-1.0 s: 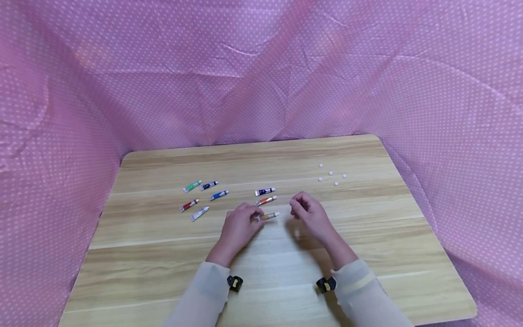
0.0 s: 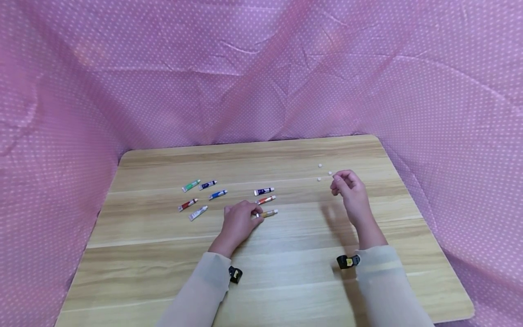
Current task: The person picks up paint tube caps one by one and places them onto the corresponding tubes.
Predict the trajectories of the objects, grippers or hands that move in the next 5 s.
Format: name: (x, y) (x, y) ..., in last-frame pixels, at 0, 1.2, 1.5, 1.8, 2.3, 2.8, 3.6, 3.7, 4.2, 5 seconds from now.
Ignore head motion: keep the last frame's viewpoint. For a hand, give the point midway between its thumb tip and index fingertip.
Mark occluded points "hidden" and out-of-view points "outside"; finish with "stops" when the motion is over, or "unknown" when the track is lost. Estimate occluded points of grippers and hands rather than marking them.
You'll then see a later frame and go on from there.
left hand: (260, 217) (260, 213) (255, 210) (248, 210) (233, 208) (197, 204) (189, 209) (189, 209) (193, 214) (193, 216)

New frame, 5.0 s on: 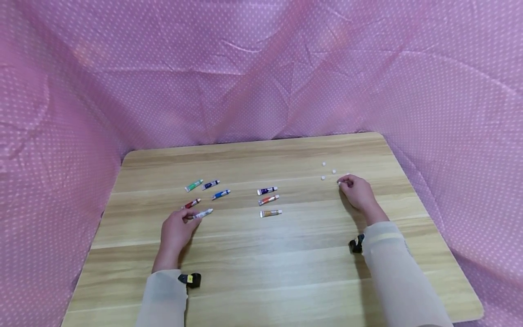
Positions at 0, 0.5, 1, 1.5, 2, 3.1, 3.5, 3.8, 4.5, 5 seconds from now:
white paint tube: (203, 213) (200, 212) (200, 213) (198, 212) (198, 212) (209, 211) (214, 211) (214, 211) (220, 214) (226, 214)
small white cap: (339, 183) (341, 183) (343, 183) (348, 180) (355, 182) (342, 177) (338, 179) (337, 179) (334, 182) (333, 183)
left hand: (197, 216) (195, 214) (195, 213) (192, 211) (193, 213) (203, 212) (207, 212) (208, 211) (215, 215) (220, 216)
right hand: (335, 183) (337, 183) (339, 182) (344, 179) (350, 183) (337, 175) (332, 177) (331, 179) (329, 181) (328, 183)

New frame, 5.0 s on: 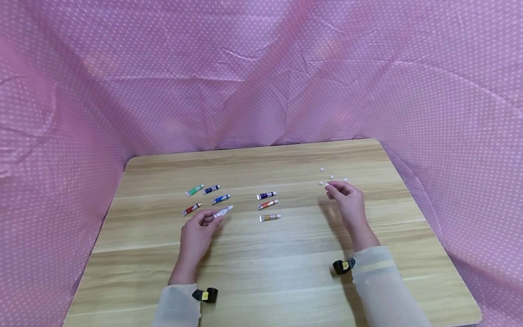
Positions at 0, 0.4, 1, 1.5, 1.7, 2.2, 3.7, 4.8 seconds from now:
white paint tube: (223, 212) (225, 211) (232, 212) (233, 211) (235, 210) (241, 211) (253, 212) (258, 212)
small white cap: (327, 184) (322, 184) (315, 188) (311, 190) (308, 191) (302, 194) (291, 199) (283, 204)
left hand: (217, 213) (219, 214) (225, 214) (227, 211) (228, 212) (234, 212) (247, 213) (252, 213)
right hand: (322, 185) (318, 185) (312, 187) (307, 190) (305, 191) (299, 194) (287, 199) (280, 204)

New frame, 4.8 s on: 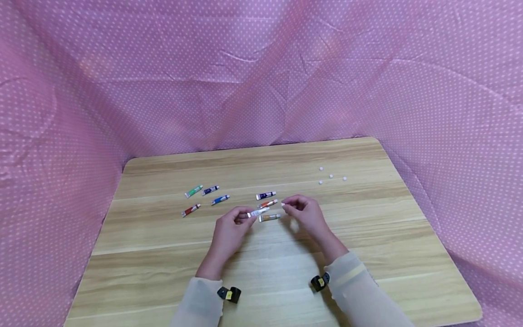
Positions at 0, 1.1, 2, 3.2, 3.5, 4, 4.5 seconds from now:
white paint tube: (258, 213) (263, 214) stops
small white cap: (283, 204) (277, 209) stops
right hand: (279, 205) (273, 209) (270, 211) (275, 215) (275, 215) (277, 207) (273, 214)

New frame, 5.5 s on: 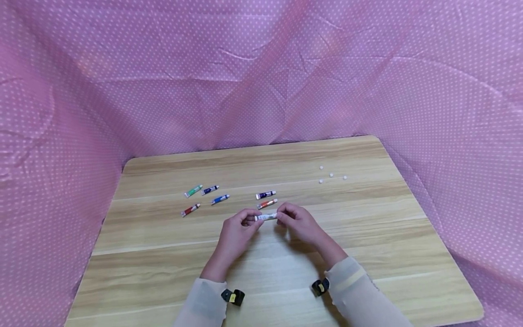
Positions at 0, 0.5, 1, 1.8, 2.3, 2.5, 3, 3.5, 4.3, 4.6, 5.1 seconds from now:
white paint tube: (266, 217) (266, 219) (266, 220) (270, 225) (271, 228) stops
small white cap: (277, 215) (276, 216) (275, 216) (279, 223) (280, 227) stops
left hand: (259, 218) (260, 220) (261, 221) (263, 227) (263, 230) (264, 231) (263, 230) (259, 228) (223, 218) (209, 215) (194, 214)
right hand: (273, 216) (273, 217) (272, 217) (290, 197) (308, 179) (313, 174) (326, 171) (335, 168) (341, 173) stops

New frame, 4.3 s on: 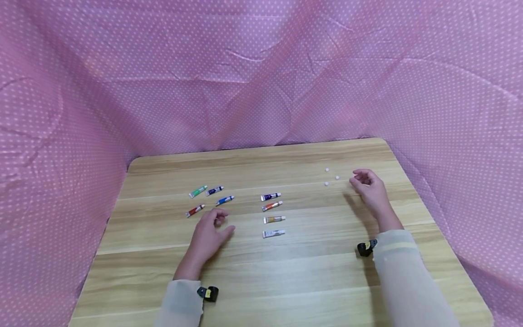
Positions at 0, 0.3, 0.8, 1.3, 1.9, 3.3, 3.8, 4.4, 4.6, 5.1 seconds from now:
small white cap: (351, 180) (351, 180) (351, 180) (351, 180) (351, 180) (349, 180) (353, 179) (363, 174) (366, 175) (371, 176)
left hand: (228, 220) (213, 217) (198, 215) (191, 211) (189, 209) (192, 209) stops
right hand: (348, 176) (349, 175) (349, 176) (349, 177) (348, 179) (346, 180) (349, 178) (359, 173) (362, 173) (367, 174)

